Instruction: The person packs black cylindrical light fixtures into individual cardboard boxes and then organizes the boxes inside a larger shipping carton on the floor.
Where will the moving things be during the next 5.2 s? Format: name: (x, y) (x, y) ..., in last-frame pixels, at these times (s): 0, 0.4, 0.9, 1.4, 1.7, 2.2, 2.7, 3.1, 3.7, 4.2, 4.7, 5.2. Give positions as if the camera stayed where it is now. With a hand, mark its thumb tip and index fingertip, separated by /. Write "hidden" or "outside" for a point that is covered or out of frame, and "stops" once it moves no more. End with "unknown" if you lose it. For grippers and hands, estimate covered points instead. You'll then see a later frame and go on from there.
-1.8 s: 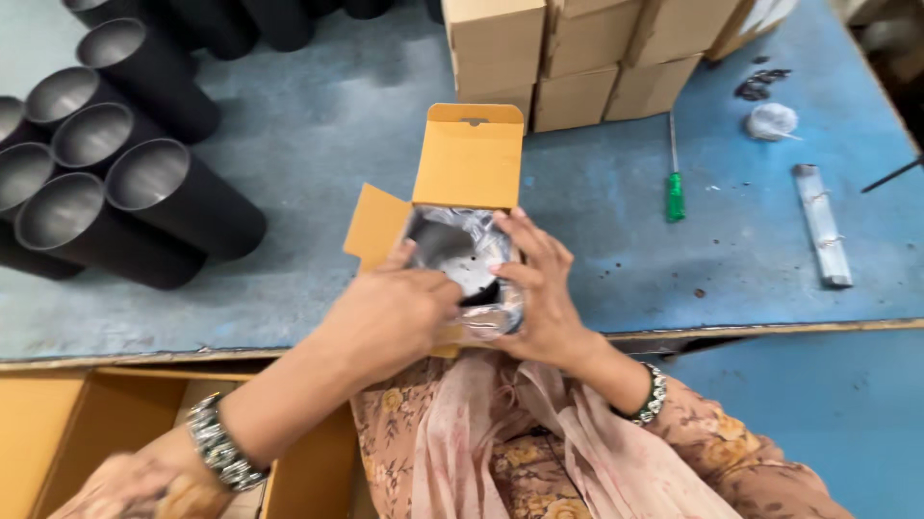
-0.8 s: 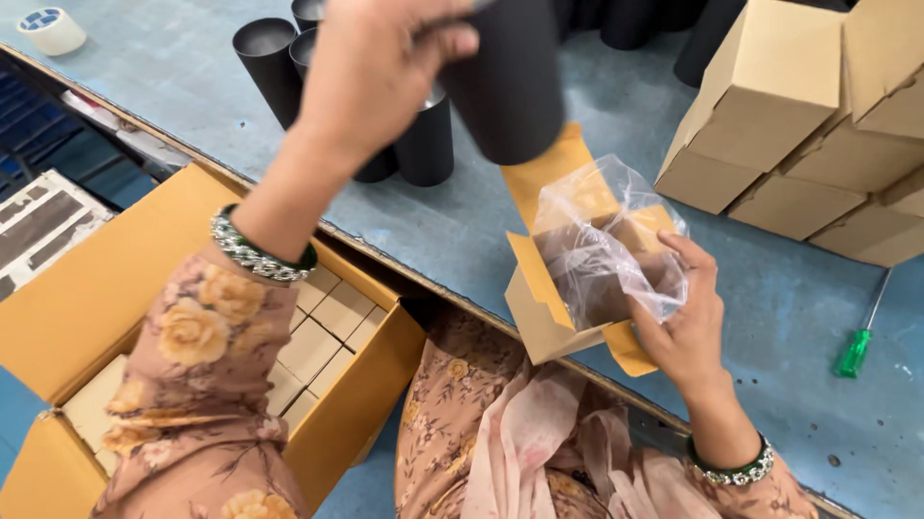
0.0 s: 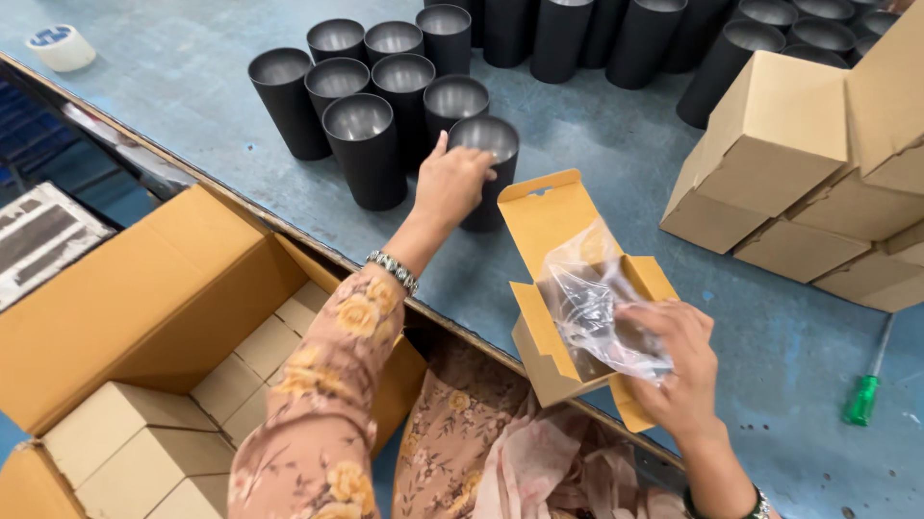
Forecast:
small brown cardboard box: (585, 329) (594, 335) (596, 333) (615, 330) (633, 333) (627, 321) (605, 317) (602, 313) (597, 312) (596, 309) (644, 289) (860, 92)
clear plastic bag: (599, 303) (593, 325) (590, 325) (620, 357) (624, 377) (626, 370) hidden hidden hidden hidden hidden hidden
left hand: (486, 176)/(484, 168) (537, 225)/(540, 161) (527, 324)/(522, 256) (593, 306)/(570, 250) (572, 300)/(584, 306) (607, 363)/(609, 332) (585, 385)/(598, 358) (582, 369)/(598, 358) (582, 367)/(596, 357) (586, 361)/(599, 348) (484, 280)/(485, 263) (511, 291)/(510, 280)
right hand: (619, 353)/(628, 314) (628, 369)/(616, 336) (675, 322)/(664, 298) (650, 324)/(645, 270) (671, 311)/(664, 278) (688, 321)/(674, 283) (597, 429)/(640, 359) (619, 378)/(653, 354) (617, 366)/(627, 351) (604, 339)/(631, 315) (629, 345)/(613, 249) (800, 93)/outside

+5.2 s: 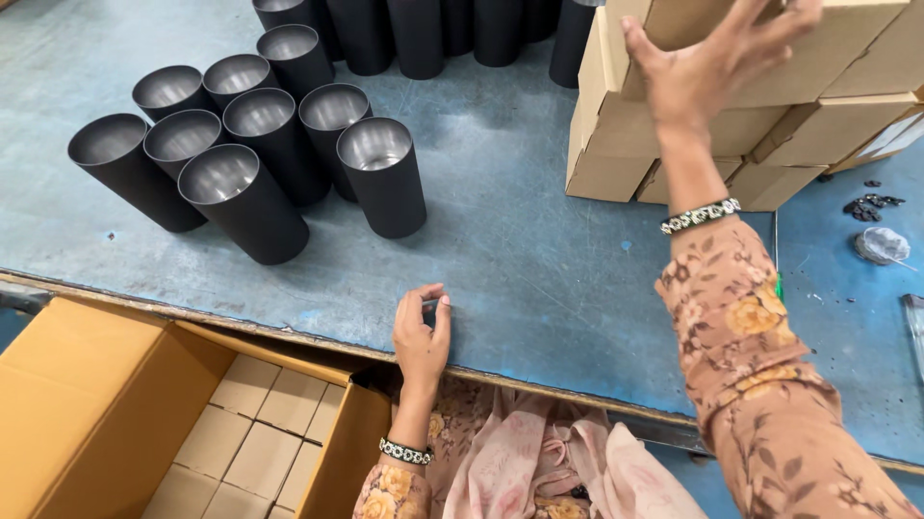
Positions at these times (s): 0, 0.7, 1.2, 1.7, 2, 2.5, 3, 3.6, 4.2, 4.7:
left hand: (443, 297)/(438, 288) (377, 329)/(372, 316) outside outside outside outside outside (279, 508)/(279, 487) (298, 507)/(302, 475) outside/(279, 459)
right hand: (636, 46)/outside (541, 343)/(554, 288) (563, 352)/(576, 317) (573, 352)/(579, 316) (553, 355)/(564, 317) (562, 350)/(573, 322) (561, 345)/(571, 318) (560, 349)/(566, 325) (553, 353)/(561, 329) (551, 351)/(559, 326)

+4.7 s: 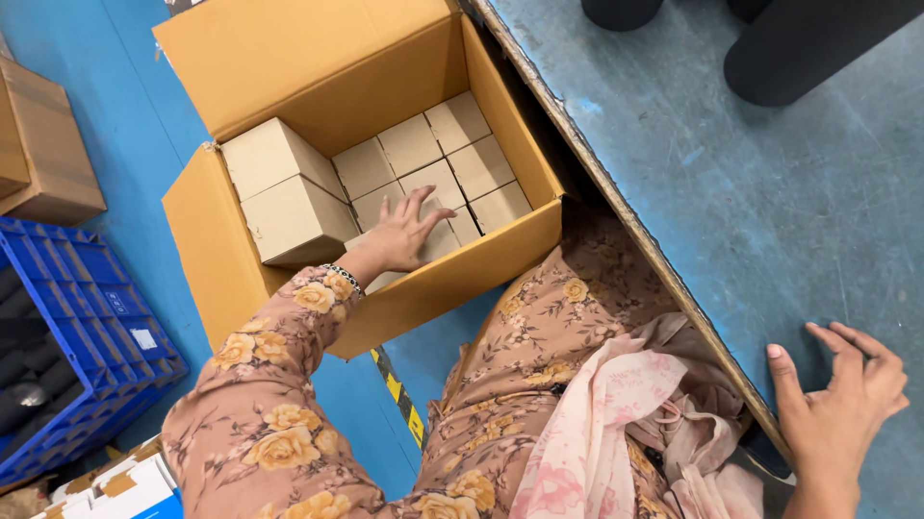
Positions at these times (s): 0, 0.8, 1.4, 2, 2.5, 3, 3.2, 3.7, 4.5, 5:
small brown cardboard box: (401, 248) (402, 232) (454, 153) outside outside outside outside outside outside outside
left hand: (433, 268)/(450, 211) (422, 250)/(446, 233) (476, 222)/(365, 141) (855, 466)/(912, 324) (923, 476)/outside outside (916, 481)/outside (874, 476)/(888, 450) (872, 463)/(895, 451) outside
right hand: (771, 358)/(809, 348) (773, 356)/(813, 346) (787, 368)/(830, 346) outside outside outside outside outside outside outside

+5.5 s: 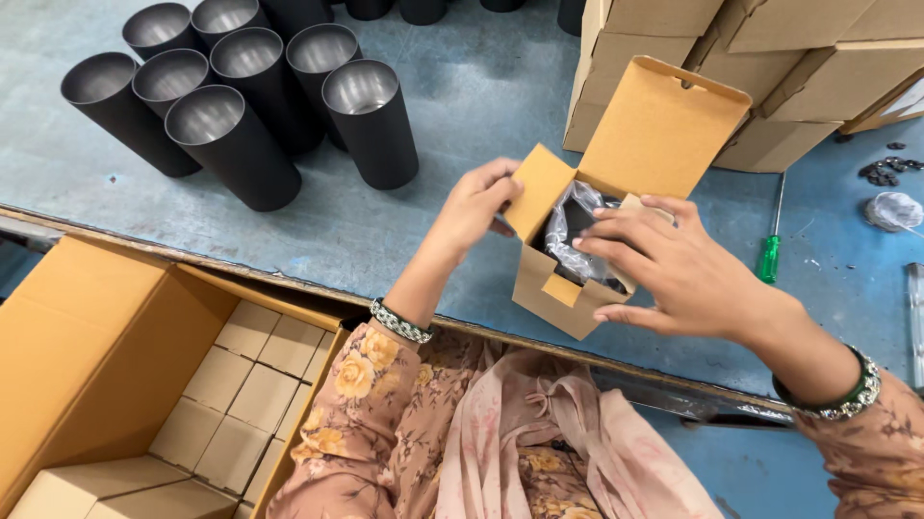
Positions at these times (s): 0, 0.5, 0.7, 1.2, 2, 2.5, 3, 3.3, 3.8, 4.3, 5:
black cylindrical light fixture: (582, 223) (582, 223) (582, 223) (582, 223) (582, 223) (582, 223) (582, 223) (582, 223) (582, 223) (614, 246) (604, 241)
clear plastic bag: (572, 238) (572, 238) (572, 238) (593, 251) (618, 256) (628, 242) (622, 245) (614, 225) (620, 234) (638, 236) (641, 251)
left hand: (519, 179)/(534, 175) (508, 232)/(526, 220) (511, 234)/(529, 222) (579, 267)/(573, 221) (588, 254)/(574, 249) (608, 274)/(622, 223) (598, 262)/(624, 162) (631, 279)/(623, 220) (611, 280)/(595, 268) (621, 277)/(621, 268) (600, 291)/(597, 280)
right hand: (595, 318)/(584, 244) (638, 291)/(691, 250) (626, 289)/(667, 256) (632, 260)/(622, 230) (689, 250)/(671, 238) (750, 209)/(746, 204) (648, 252)/(631, 228) (653, 273)/(642, 256) (677, 251)/(670, 260) (625, 291)/(662, 279) (610, 290)/(641, 266)

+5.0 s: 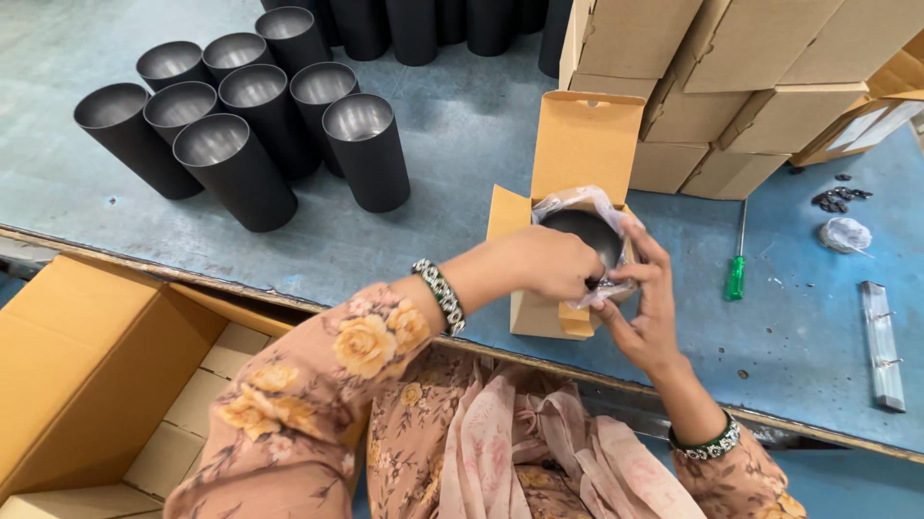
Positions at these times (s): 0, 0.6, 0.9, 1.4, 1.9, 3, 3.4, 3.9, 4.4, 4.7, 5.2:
small brown cardboard box: (566, 271) (550, 283) (555, 289) (567, 261) (562, 267) (571, 283) (568, 280) (560, 268) (566, 272) (573, 270) (573, 259)
black cylindrical light fixture: (580, 245) (542, 223) (546, 208) (355, 124) (304, 202) (307, 175) stops
clear plastic bag: (603, 223) (609, 224) (609, 224) (609, 224) (609, 224) (610, 225) (577, 250) (561, 232) (561, 232) (561, 232) hidden
left hand: (580, 299)/(577, 289) (530, 276)/(540, 264) (525, 264)/(535, 259) (239, 132)/(239, 127) (302, 187)/(297, 180) (601, 272)/(594, 245) (544, 304)/(544, 299) (503, 187)/(521, 178) (494, 266)/(484, 180) (555, 278)/(556, 212) (592, 333)/(596, 259)
right hand: (589, 297)/(616, 274) (563, 330)/(626, 238) (571, 336)/(603, 252) (568, 312)/(593, 267) (569, 313)/(585, 282) (563, 332)/(578, 303) (569, 332)/(608, 267) (578, 317)/(611, 242) (584, 321)/(649, 234) (583, 325)/(626, 245) (709, 231)/(729, 141)

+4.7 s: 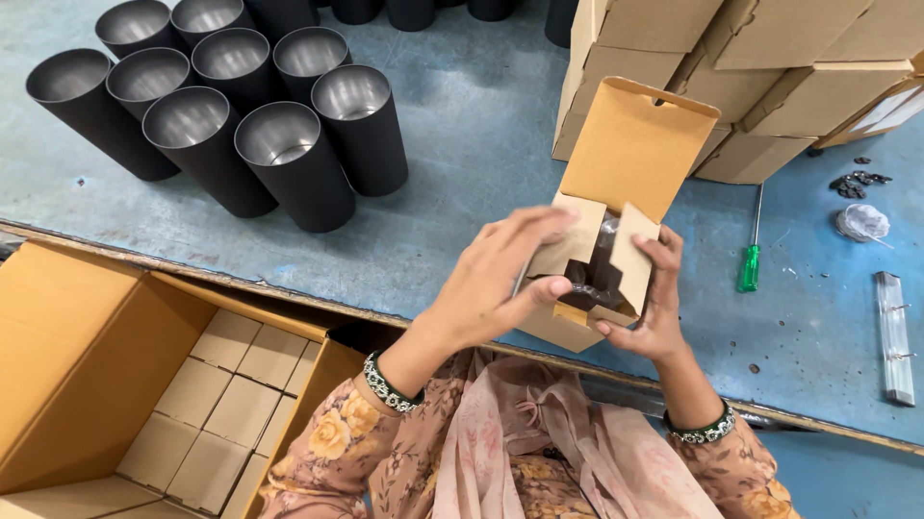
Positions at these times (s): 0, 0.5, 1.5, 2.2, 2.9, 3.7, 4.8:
small brown cardboard box: (589, 274) (591, 264) (592, 265) (587, 259) (589, 262) (576, 273) (633, 153)
left hand: (570, 284)/(570, 209) (608, 340)/(613, 260) (577, 360)/(566, 287) (579, 319)/(552, 286) (586, 314)/(548, 274) (541, 326)/(519, 275) (450, 265)/(442, 250)
right hand: (594, 323)/(643, 239) (743, 233)/(766, 128) (589, 315)/(586, 283) (577, 321)/(589, 284) (581, 318)/(594, 287) (605, 326)/(654, 248) (612, 194)/(700, 152)

